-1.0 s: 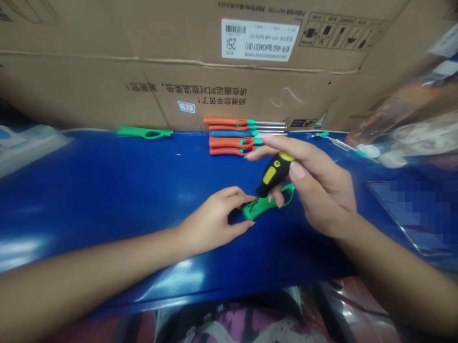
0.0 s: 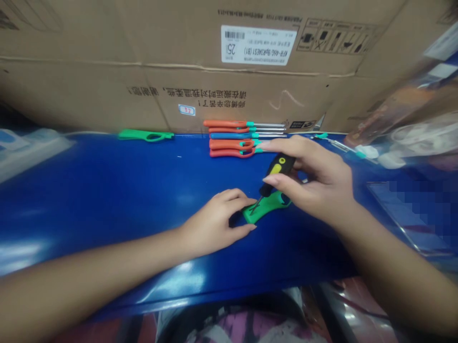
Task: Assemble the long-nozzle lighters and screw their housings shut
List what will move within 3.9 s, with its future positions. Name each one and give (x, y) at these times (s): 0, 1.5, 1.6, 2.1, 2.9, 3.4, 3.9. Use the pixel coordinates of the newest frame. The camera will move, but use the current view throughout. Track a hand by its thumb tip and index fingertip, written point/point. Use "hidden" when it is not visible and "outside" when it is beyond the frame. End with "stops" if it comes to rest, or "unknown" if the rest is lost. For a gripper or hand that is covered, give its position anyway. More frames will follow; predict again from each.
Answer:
black and yellow screwdriver: (274, 176) (281, 189) (274, 185) (271, 191) (271, 180) (279, 184) (274, 195)
green long-nozzle lighter: (269, 205) (265, 208) (268, 206) (265, 208) (267, 206) (264, 209) (256, 213)
right hand: (268, 178)/(257, 150) (270, 198)/(263, 175) (282, 189)/(262, 169) (280, 191)/(261, 173) (275, 179)/(261, 157) (265, 188)/(261, 169) (264, 202)/(254, 181)

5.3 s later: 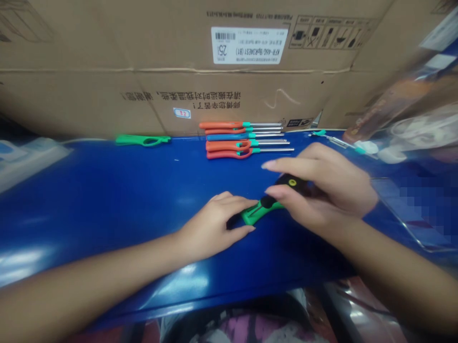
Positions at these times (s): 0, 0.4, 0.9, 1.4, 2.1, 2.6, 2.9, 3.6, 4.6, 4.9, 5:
black and yellow screwdriver: (281, 189) (270, 195) (260, 187) (270, 195) (264, 198) (257, 191) (264, 197) (301, 189) (290, 231) (308, 196) (308, 196)
green long-nozzle lighter: (262, 211) (256, 214) (261, 210) (255, 214) (255, 215) (258, 212) (252, 216) (264, 210) (258, 211) stops
right hand: (270, 182)/(253, 165) (261, 202)/(248, 179) (271, 195)/(243, 171) (258, 205)/(248, 189) (260, 206)/(246, 189) (274, 195)/(238, 174) (264, 205)/(244, 182) (276, 185)/(254, 173) (266, 239)/(235, 205) (260, 211)/(242, 175) (263, 210)/(242, 175)

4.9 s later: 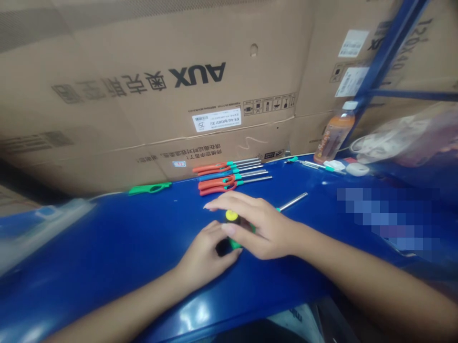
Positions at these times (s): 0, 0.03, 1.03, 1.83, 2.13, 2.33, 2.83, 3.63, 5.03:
black and yellow screwdriver: (232, 219) (231, 220) (268, 161) (265, 167) (265, 170) (268, 163) (278, 170) (290, 179) (290, 179)
green long-nozzle lighter: (242, 238) (241, 238) (227, 176) stops
green lighter housing half: (150, 189) (150, 189) (150, 189) (150, 189) (150, 189) (150, 189) (145, 201) (207, 250) (215, 217)
green lighter housing half: (150, 187) (150, 187) (150, 187) (150, 187) (150, 187) (150, 187) (143, 198) (202, 245) (207, 226)
left hand: (236, 247)/(238, 237) (236, 247)/(239, 235) (212, 184)/(214, 180) (215, 180)/(214, 175) (210, 179)/(208, 173) (181, 180)/(182, 176) (148, 205)/(147, 202) (215, 249)/(214, 241) (211, 234)/(209, 210)
right hand: (218, 233)/(208, 210) (220, 232)/(207, 211) (269, 159)/(276, 157) (262, 162)/(269, 160) (259, 164)/(268, 163) (263, 161)/(269, 160) (283, 181)/(281, 169) (223, 258)/(217, 234) (237, 201)/(240, 205)

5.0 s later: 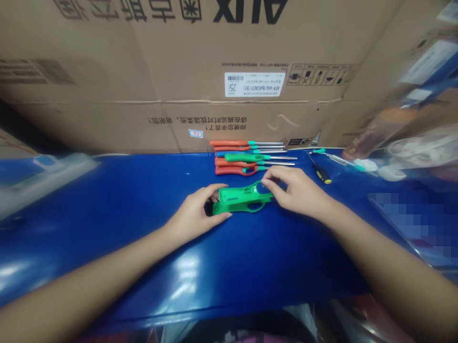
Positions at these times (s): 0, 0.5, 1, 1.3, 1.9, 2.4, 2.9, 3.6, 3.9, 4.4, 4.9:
green lighter housing half: (242, 197) (246, 231) (247, 221) (246, 219) (245, 220) (244, 218) (242, 218) (233, 217) (236, 217) stops
green lighter housing half: (238, 207) (237, 206) (241, 202) (242, 200) (242, 200) (242, 200) (241, 199) (232, 197) stops
metal nozzle tube with white wires: (340, 160) (340, 160) (340, 160) (340, 160) (338, 159) (328, 163) (335, 150) (276, 166) (260, 194) (259, 198) (257, 207)
left hand: (228, 214)/(228, 188) (230, 212)/(232, 198) (224, 217)/(236, 210) (221, 212)/(234, 207) (219, 212)/(232, 209) (218, 211)/(231, 208) (214, 210)/(230, 207) (213, 209)/(224, 195) (224, 213)/(228, 191) (226, 217)/(231, 207) (226, 215)/(231, 208)
right hand: (264, 184)/(265, 189) (261, 218)/(257, 211) (259, 214)/(262, 210) (256, 215)/(260, 211) (332, 158)/(338, 153) (324, 164)/(329, 160) (330, 153)/(334, 155) (276, 172)/(278, 173) (258, 198)/(261, 199) (259, 199)/(257, 203) (258, 208)/(255, 214)

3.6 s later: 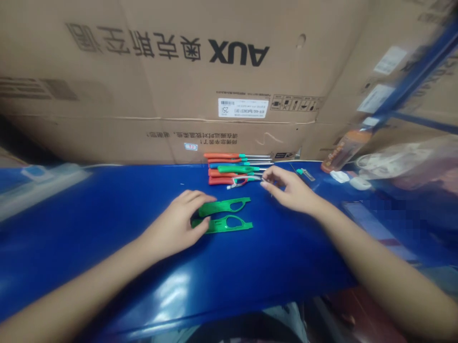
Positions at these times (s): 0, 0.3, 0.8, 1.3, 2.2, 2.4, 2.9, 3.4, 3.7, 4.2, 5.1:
metal nozzle tube with white wires: (263, 177) (246, 203) (246, 204) (244, 212) (249, 220) (248, 221) (248, 221) (246, 221) (245, 222) stops
left hand: (206, 218)/(217, 204) (217, 221)/(221, 200) (219, 224)/(224, 214) (219, 223)/(223, 216) (219, 224)/(226, 220) (219, 224)/(226, 221) (223, 223)/(226, 219) (219, 226)/(225, 223) (219, 225)/(224, 224) (223, 226)/(229, 223) (223, 227)/(229, 223)
right hand: (263, 182)/(265, 183) (247, 206)/(250, 207) (249, 207)/(247, 211) (247, 216)/(245, 222) (255, 223)/(251, 228) (255, 224)/(253, 229) (248, 226)/(250, 226) (246, 226)/(244, 223) (241, 230)/(238, 228) (239, 233)/(238, 230) (242, 227)/(243, 231)

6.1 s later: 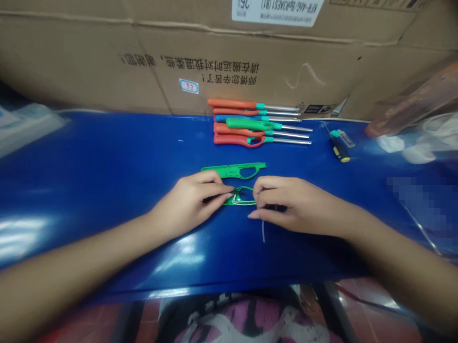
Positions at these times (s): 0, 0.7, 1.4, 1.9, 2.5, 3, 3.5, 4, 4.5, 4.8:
left hand: (229, 195)/(237, 193) (232, 196)/(238, 192) (230, 197)/(237, 194) (230, 199)/(237, 197) (233, 210)/(242, 195) (231, 211)/(239, 198) (230, 211)/(234, 203) (228, 212)/(241, 211) (228, 212)/(240, 213) (228, 211)/(242, 209)
right hand: (252, 220)/(262, 217) (251, 200)/(250, 204) (254, 205)/(242, 207) (250, 199)/(241, 194) (248, 197)/(235, 199) (251, 197)/(238, 200) (255, 206)/(252, 208) (256, 210)/(251, 214) (256, 212)/(252, 217) (272, 209)/(263, 215)

